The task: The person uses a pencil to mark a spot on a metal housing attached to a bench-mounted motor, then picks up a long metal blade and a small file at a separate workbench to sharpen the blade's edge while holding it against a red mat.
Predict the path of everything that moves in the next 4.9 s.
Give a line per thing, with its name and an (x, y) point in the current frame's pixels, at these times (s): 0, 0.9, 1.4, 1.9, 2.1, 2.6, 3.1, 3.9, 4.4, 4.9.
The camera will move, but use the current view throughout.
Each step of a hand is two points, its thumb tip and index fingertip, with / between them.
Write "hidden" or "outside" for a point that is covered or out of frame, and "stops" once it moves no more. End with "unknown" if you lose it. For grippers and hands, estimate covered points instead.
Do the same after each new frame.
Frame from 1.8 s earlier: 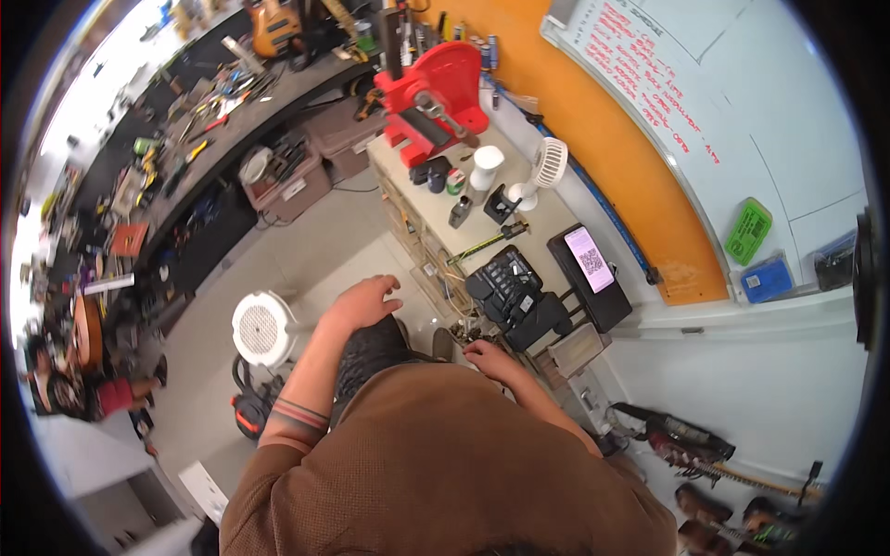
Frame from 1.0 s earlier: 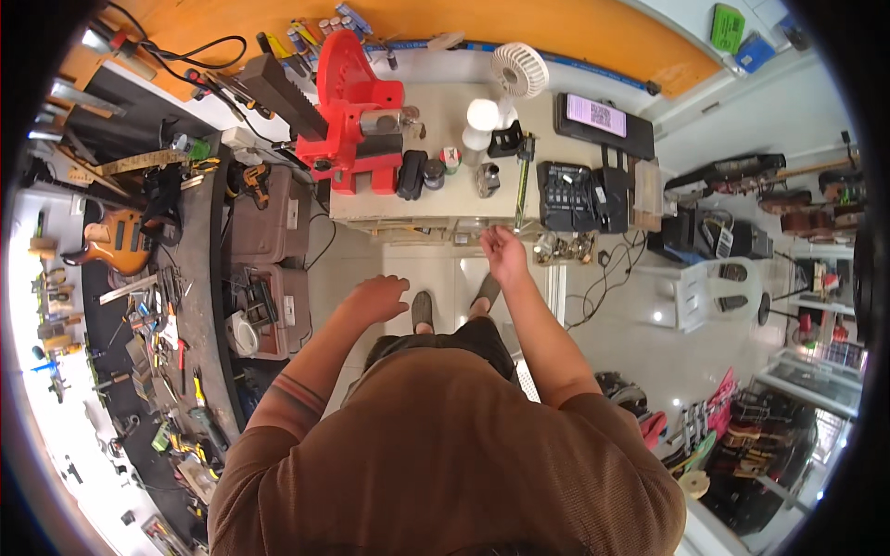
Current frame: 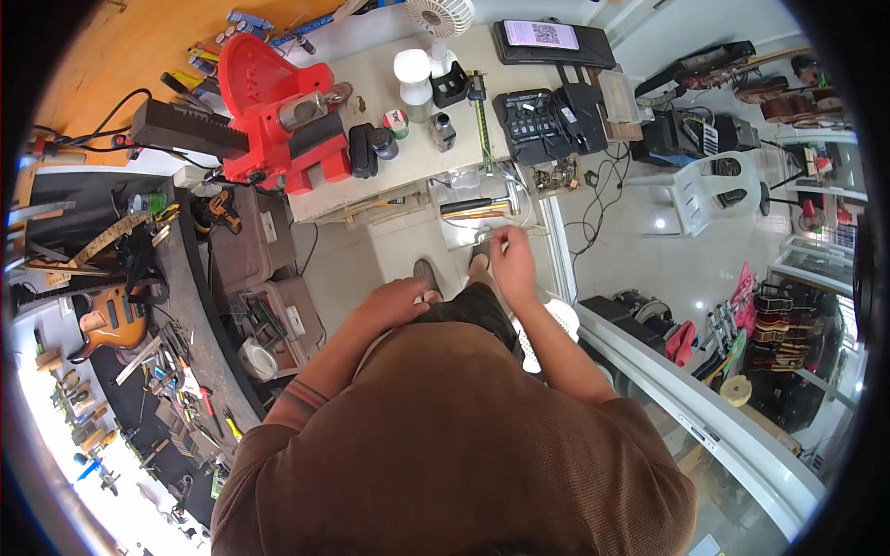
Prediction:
yellow pencil: hidden hidden hidden hidden hidden hidden hidden hidden (203, 454) (297, 482)
left hand: (427, 310)/(426, 290) (430, 302)/(424, 287) (408, 307)/(395, 293) (384, 358)/(373, 351) (369, 364)/(358, 358) (296, 418)/(287, 415) (298, 473)/(298, 472) (322, 475)/(322, 474) (332, 445)/(335, 445) (289, 463)/(302, 463)
right hand: (496, 240)/(499, 237) (502, 222)/(500, 210) (492, 254)/(489, 252) (479, 194)/(472, 194) (454, 216)/(450, 216) (271, 322)/(279, 321) (214, 422)/(211, 423) (214, 431)/(214, 428) (204, 454)/(202, 451) (279, 492)/(281, 491)

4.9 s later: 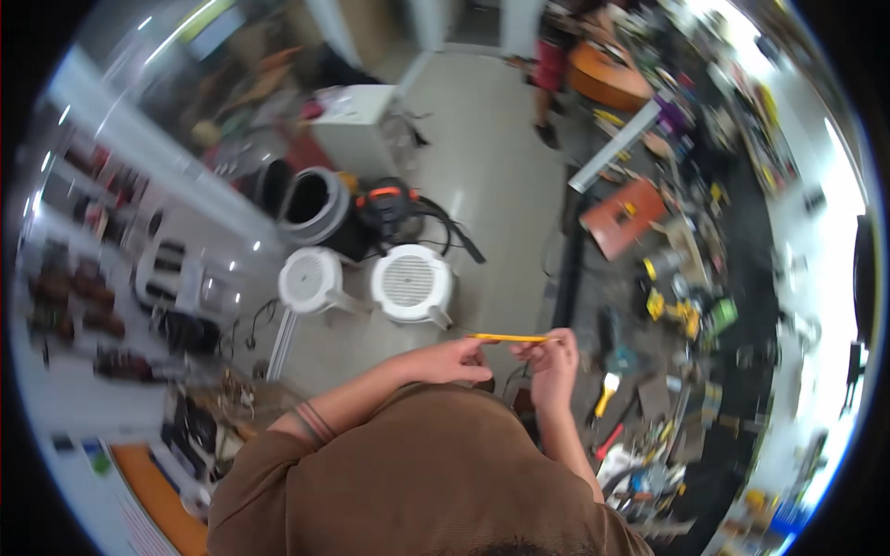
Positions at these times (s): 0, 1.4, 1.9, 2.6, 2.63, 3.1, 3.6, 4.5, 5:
yellow pencil: (512, 338) (176, 393) (155, 363) (139, 237) (140, 232) (157, 150) (186, 118) (250, 46) (255, 62)
left hand: (487, 372)/(496, 350) (173, 382)/(175, 379) (154, 347)/(154, 344) (144, 228)/(146, 227) (146, 223)/(147, 223) (163, 145)/(163, 142) (190, 117)/(190, 116) (250, 49)/(249, 47) (256, 63)/(254, 61)
right hand: (550, 338)/(547, 338) (196, 348)/(203, 350) (178, 325)/(184, 325) (156, 202)/(159, 205) (158, 198)/(161, 201) (175, 163)/(179, 164) (201, 116)/(205, 117) (246, 71)/(249, 70) (254, 75)/(253, 77)

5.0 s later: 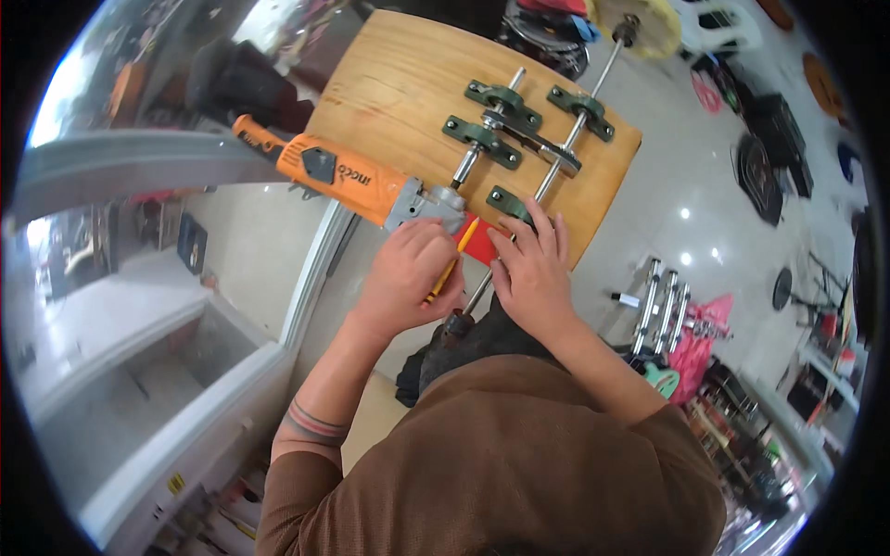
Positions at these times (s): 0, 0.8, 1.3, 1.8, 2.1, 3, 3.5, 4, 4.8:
yellow pencil: (452, 260) (463, 238) (464, 237) (455, 249) (419, 279) (397, 101) (385, 127) (380, 151) (381, 155)
left hand: (453, 258)/(451, 256) (458, 279)/(447, 275) (455, 274)/(451, 275) (452, 292)/(447, 285) (428, 286)/(418, 282) (410, 114)/(411, 120) (401, 155)/(398, 138) (396, 170)/(399, 151) (397, 171)/(399, 155)
right hand: (502, 265)/(498, 234) (483, 269)/(474, 236) (477, 264)/(472, 236) (478, 265)/(475, 236) (480, 266)/(473, 242) (498, 259)/(517, 229) (499, 267)/(513, 243) (501, 275)/(516, 249) (503, 274)/(512, 254)

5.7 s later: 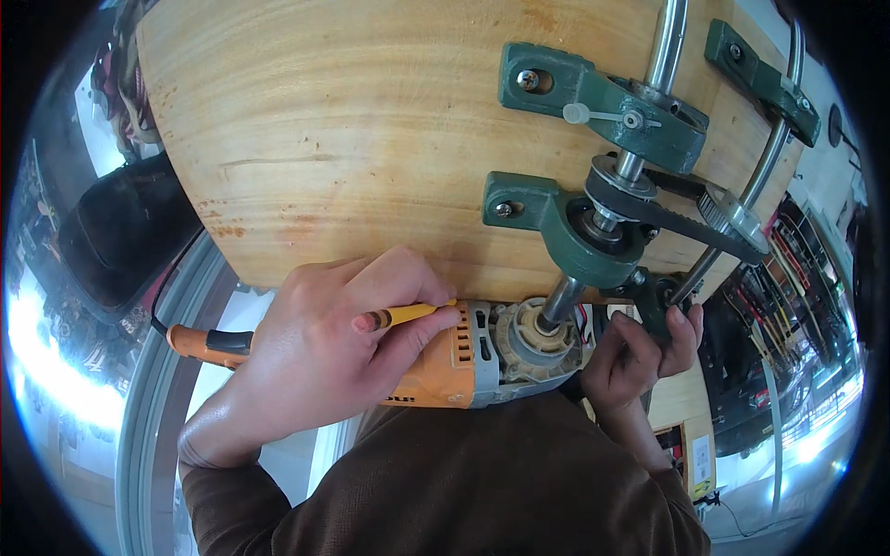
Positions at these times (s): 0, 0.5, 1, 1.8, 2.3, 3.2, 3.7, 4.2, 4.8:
yellow pencil: (405, 314) (404, 312) (402, 310) (396, 313) (381, 305) (398, 327) (395, 329) (383, 317) (524, 373)
left hand: (439, 325)/(425, 309) (436, 323)/(425, 310) (439, 323)/(429, 305) (437, 324)/(427, 311) (432, 312)/(425, 291) (432, 324)/(430, 308) (432, 323)/(424, 310) (429, 323)/(425, 308) (492, 431)/(502, 372)
right hand: (623, 323)/(621, 319) (625, 323)/(618, 323) (626, 325)/(619, 323) (625, 325)/(618, 324) (625, 326)/(617, 323) (626, 326)/(618, 324) (624, 325)/(611, 323) (624, 325)/(608, 320) (620, 309)/(625, 294)

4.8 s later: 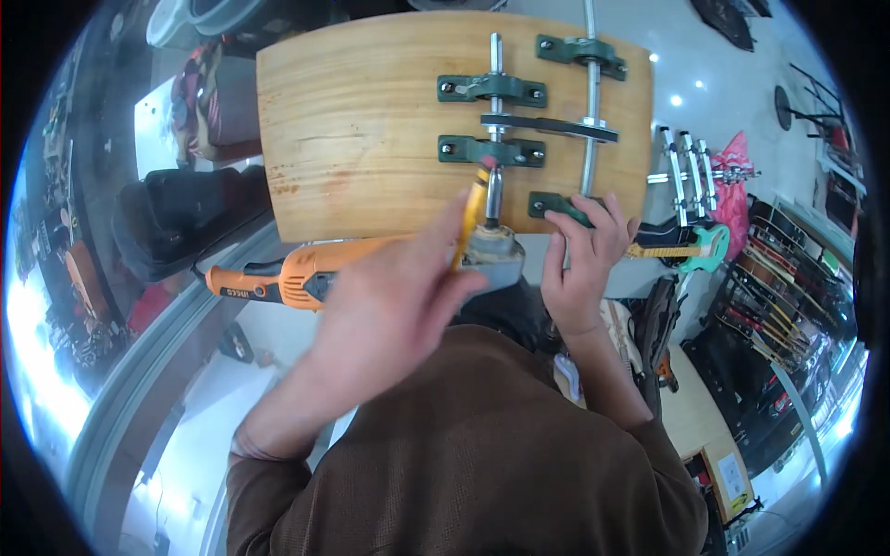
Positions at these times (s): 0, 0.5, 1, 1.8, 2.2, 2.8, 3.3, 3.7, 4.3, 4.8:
yellow pencil: (473, 211) (659, 332) (690, 185) (683, 89) (581, 17) (577, 12) (564, 22) hidden hidden hidden
orange angle grinder: (331, 271) (331, 271) (331, 271) (331, 271) (370, 274) (356, 286) (364, 277) (366, 277) (371, 279) (367, 271)
left hand: (466, 284)/(459, 209) (589, 380)/(605, 355) (730, 503)/(739, 477) (407, 345)/(395, 312) (361, 257)/(358, 232) (378, 268)/(367, 257) (372, 263)/(367, 250) (379, 261)/(370, 255) (424, 262)/(410, 261) (427, 265)/(411, 260)
right hand: (562, 242)/(558, 221) (695, 295)/(665, 303) (683, 155)/(672, 156) (597, 69)/(601, 82) (464, 32)/(504, 42) (480, 47)/(513, 42) (483, 45)/(516, 46) outside outside outside

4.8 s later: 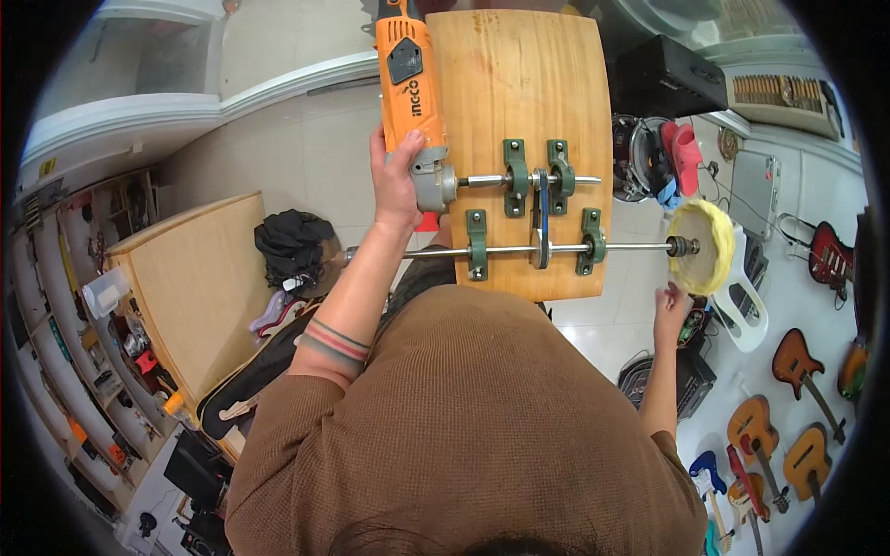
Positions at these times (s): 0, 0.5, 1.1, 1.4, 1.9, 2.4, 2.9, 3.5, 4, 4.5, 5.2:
yellow pencil: hidden hidden hidden hidden hidden (623, 125) hidden hidden hidden (654, 248) (592, 420)
orange angle grinder: (410, 86) (407, 91) (408, 87) (405, 91) (364, 102) (503, 51) (515, 58) (515, 40) (509, 34) (514, 41) (514, 41)
left hand: (411, 135)/(400, 122) (413, 129)/(404, 114) (409, 129)/(407, 110) (403, 126)/(405, 113) (350, 142)/(367, 128) (443, 75)/(452, 22) (480, 57)/(487, 30) (478, 25)/(476, 23) (464, 12)/outside outside outside
right hand: (673, 287)/(678, 287) (708, 219)/(719, 224) (739, 255)/(735, 254) (707, 234)/(718, 244) (728, 293)/(728, 294) (622, 51)/(604, 60) (602, 54)/(595, 76) (593, 33)/(597, 63) (614, 90)/(615, 90) (640, 241)/(635, 228) (588, 420)/(588, 412)

